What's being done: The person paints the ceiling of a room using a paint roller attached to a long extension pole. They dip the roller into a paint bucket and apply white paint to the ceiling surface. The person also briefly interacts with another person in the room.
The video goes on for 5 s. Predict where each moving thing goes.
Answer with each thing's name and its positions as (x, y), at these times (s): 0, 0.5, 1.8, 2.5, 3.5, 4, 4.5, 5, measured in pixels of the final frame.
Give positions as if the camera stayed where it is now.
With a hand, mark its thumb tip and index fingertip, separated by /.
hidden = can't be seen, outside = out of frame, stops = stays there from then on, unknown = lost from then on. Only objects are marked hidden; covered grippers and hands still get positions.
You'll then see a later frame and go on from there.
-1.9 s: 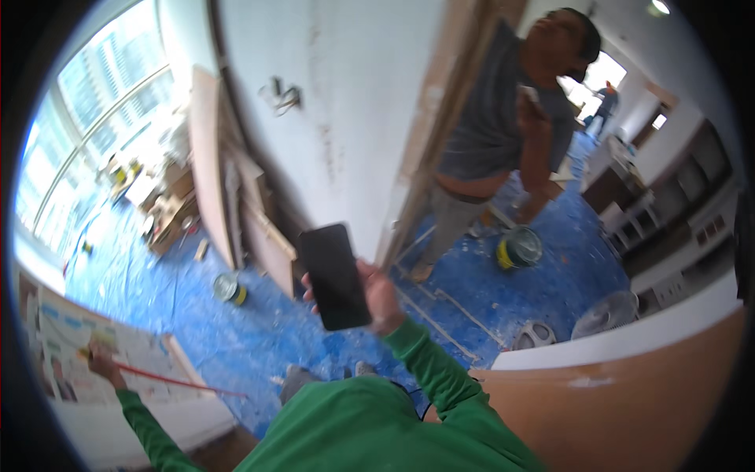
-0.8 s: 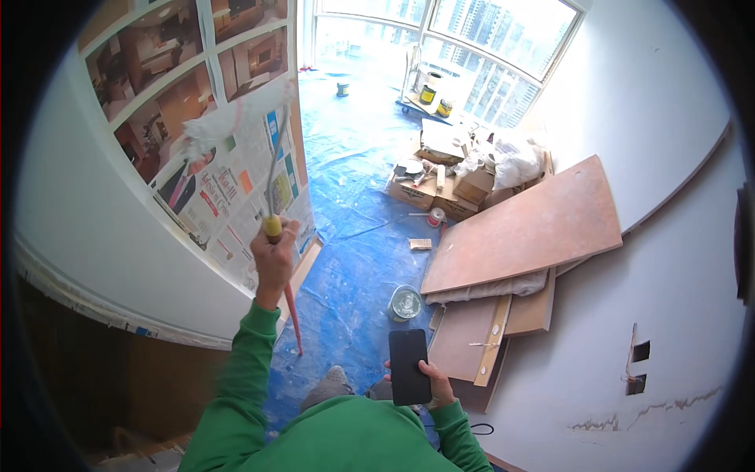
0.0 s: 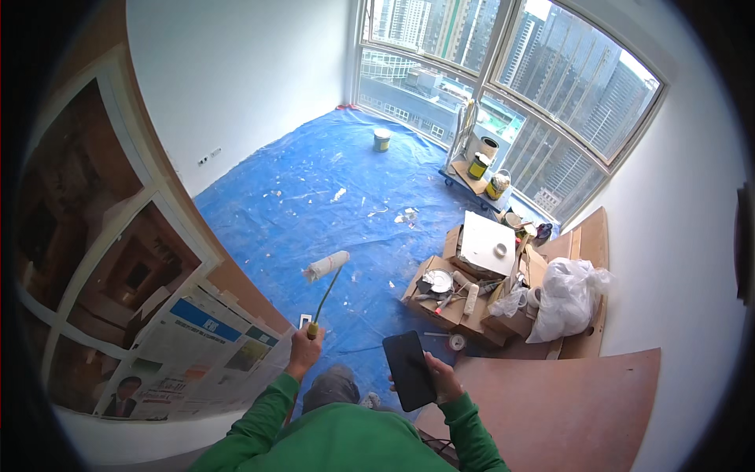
paint roller on orange extension pole: (303, 360) (316, 266) (206, 113) (193, 115) (185, 128) (181, 126) (177, 119) (179, 118)
black smartphone: (409, 371) (406, 231) (206, 101) (158, 122) (156, 140) (167, 126) (174, 121) (175, 114)
loose newspaper sheet: hidden (163, 166) (163, 166) (163, 166) (152, 161) (150, 149) (151, 137) (166, 136)
left hand: (322, 329)/(316, 335) (321, 254)/(319, 259) (191, 116)/(193, 115) (183, 118)/(185, 118) (164, 130)/(165, 133) (164, 126)/(163, 130) (165, 119)/(161, 119) (162, 122)/(157, 125)
right hand: (428, 354)/(401, 356) (410, 220)/(396, 240) (209, 94)/(200, 107) (165, 117)/(157, 129) (167, 139)/(151, 141) (180, 122)/(167, 130) (187, 115)/(172, 127) (185, 111)/(167, 121)

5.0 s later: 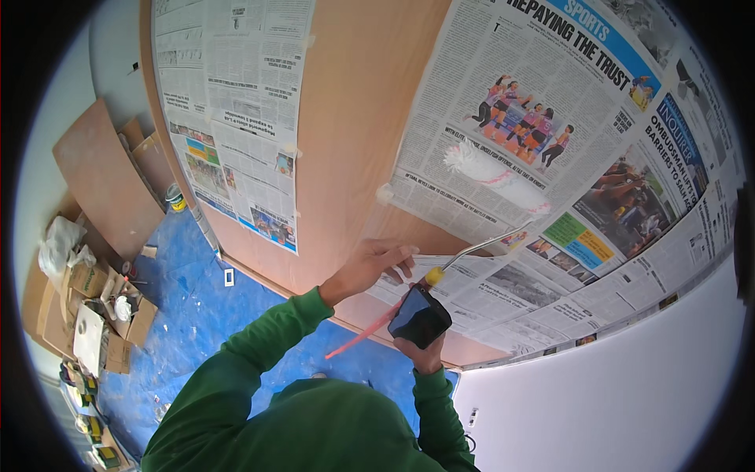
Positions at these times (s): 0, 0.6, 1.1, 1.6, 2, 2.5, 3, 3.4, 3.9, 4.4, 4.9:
paint roller on orange extension pole: (392, 313) (402, 321) (404, 320) (405, 324) (406, 327) (409, 329) (405, 339) (412, 343) (410, 338) (412, 337) (417, 338)
black smartphone: (420, 316) (436, 325) (438, 326) (439, 327) (440, 328) (441, 334) (441, 350) stops
loose newspaper sheet: (454, 274) (454, 274) (454, 274) (454, 274) (454, 274) (454, 274) (421, 296) (428, 265) stops
left hand: (407, 258)/(416, 249) (371, 204)/(390, 197) (374, 202)/(391, 196) (376, 199)/(388, 194) (351, 202)/(364, 197) (328, 289)/(329, 289) (392, 322)/(400, 315) (392, 235)/(395, 228) (381, 201)/(381, 197) (384, 196)/(379, 192) (388, 204)/(382, 193)
right hand: (395, 341)/(420, 289) (410, 346)/(434, 302) (411, 347)/(437, 303) (413, 350)/(435, 307) (414, 350)/(440, 309) (413, 355)/(441, 317) (412, 369)/(432, 336) (418, 373)/(434, 352) (416, 369)/(436, 342) (417, 367)/(438, 338) (419, 368)/(445, 332)

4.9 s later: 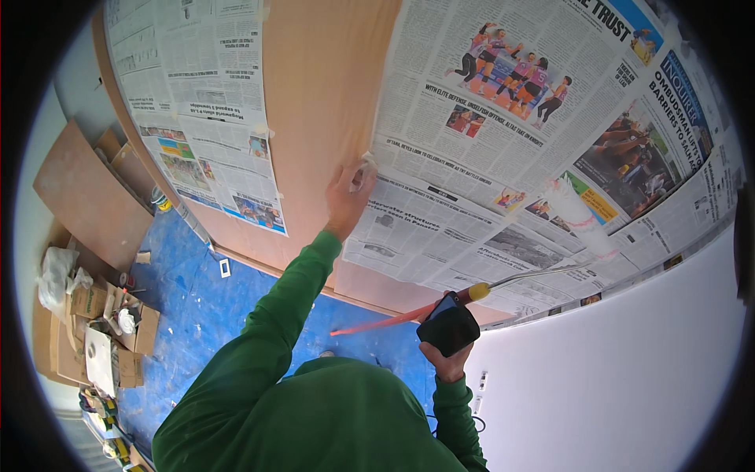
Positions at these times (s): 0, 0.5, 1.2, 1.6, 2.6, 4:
paint roller on orange extension pole: (416, 314) (414, 320) (420, 285) (367, 308) (401, 354) (438, 333)
black smartphone: (448, 326) (435, 325) (423, 331) (597, 316) (589, 298) (542, 289)
newspaper-covered sliding wardrobe door: (547, 159) (547, 159) (547, 159) (547, 159) (529, 204) (486, 182)
left hand: (372, 174)/(364, 162) (367, 169)/(355, 157) (431, 291)/(434, 289) (331, 248)/(330, 278) (366, 324)/(370, 354) (437, 303)/(439, 333)
right hand: (422, 346)/(446, 305) (408, 348)/(434, 301) (416, 356)/(434, 310) (586, 314)/(591, 306) (581, 301)/(588, 289) (538, 300)/(545, 281)

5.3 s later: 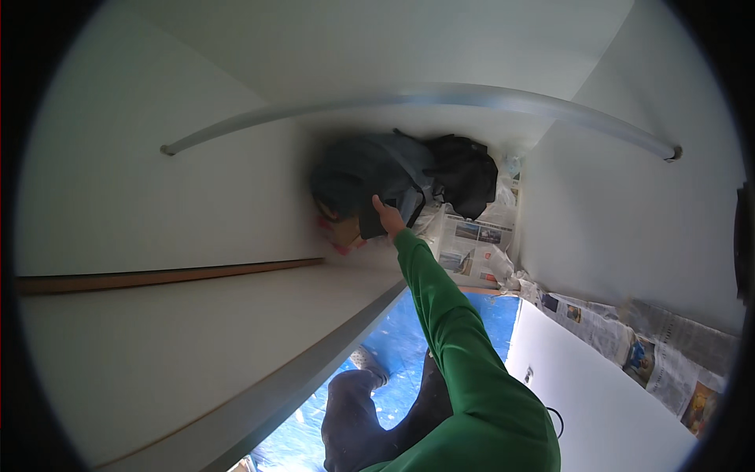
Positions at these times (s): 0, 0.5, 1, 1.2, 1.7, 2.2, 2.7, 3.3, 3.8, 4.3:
paint roller on orange extension pole: hidden hidden hidden hidden (167, 435) (137, 454) (140, 468) (123, 443) (119, 425) (116, 413)
black smartphone: (373, 218) (342, 207) (351, 183) (360, 171) hidden hidden hidden hidden hidden hidden
newspaper-covered sliding wardrobe door: (224, 366) (224, 366) (224, 366) (224, 366) (224, 366) (59, 209) (32, 208) (34, 190) hidden hidden
right hand: (373, 195)/(375, 204) (349, 190)/(358, 198) (342, 180)/(351, 187) (351, 171)/(364, 174) (416, 330)/(419, 243) (260, 384)/(268, 358) (258, 454)/(318, 448) (209, 443)/(380, 417) (171, 338)/(150, 305) (167, 354)/(164, 333)

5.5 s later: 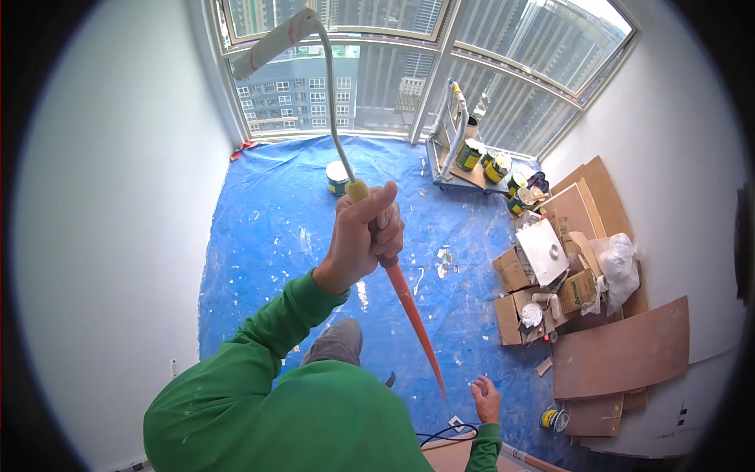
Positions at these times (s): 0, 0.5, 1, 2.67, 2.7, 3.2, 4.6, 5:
paint roller on orange extension pole: (399, 283) (365, 143) (365, 139) (397, 155) (396, 155) (390, 161) (382, 189) (364, 160)
left hand: (389, 182)/(373, 221) (321, 85)/(325, 107) (333, 110)/(335, 116) (406, 166)/(407, 170) (405, 165)/(406, 170) (398, 169)/(399, 176) (398, 202)/(396, 207) (387, 171)/(383, 173)
right hand: (469, 391)/(476, 382) (465, 285)/(465, 283) (508, 228)/(509, 229) (460, 151)/(461, 157) (459, 152)/(460, 157) (453, 166)/(453, 169) (468, 276)/(470, 289) (437, 311)/(442, 316)

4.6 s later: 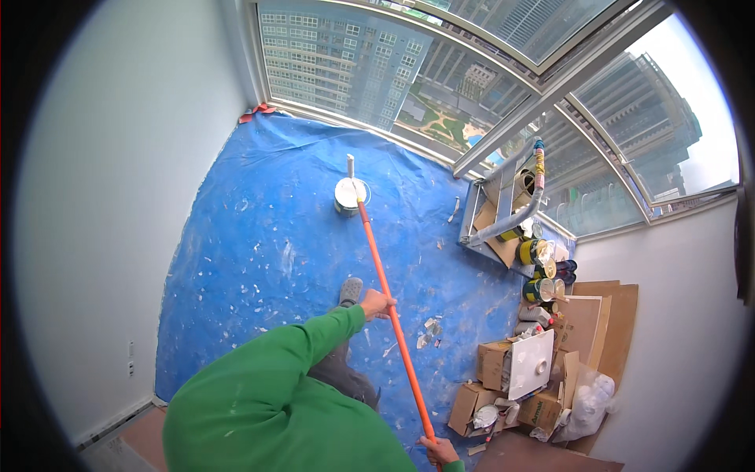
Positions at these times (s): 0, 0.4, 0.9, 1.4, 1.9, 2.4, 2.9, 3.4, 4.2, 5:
paint roller on orange extension pole: (381, 277) (367, 240) (448, 83) outside outside outside outside hidden hidden hidden
left hand: (394, 300)/(391, 301) (382, 318)/(378, 310) (327, 179)/(340, 174) outside (290, 93)/(297, 102) (322, 47)/(323, 58) (340, 27)/(339, 39) (359, 2)/(358, 10) outside/(360, 0) (333, 18)/(332, 25)
right hand: (426, 436)/(421, 445) (386, 429)/(390, 430) (326, 300)/(333, 309) (330, 127)/(339, 133) outside outside outside outside outside outside

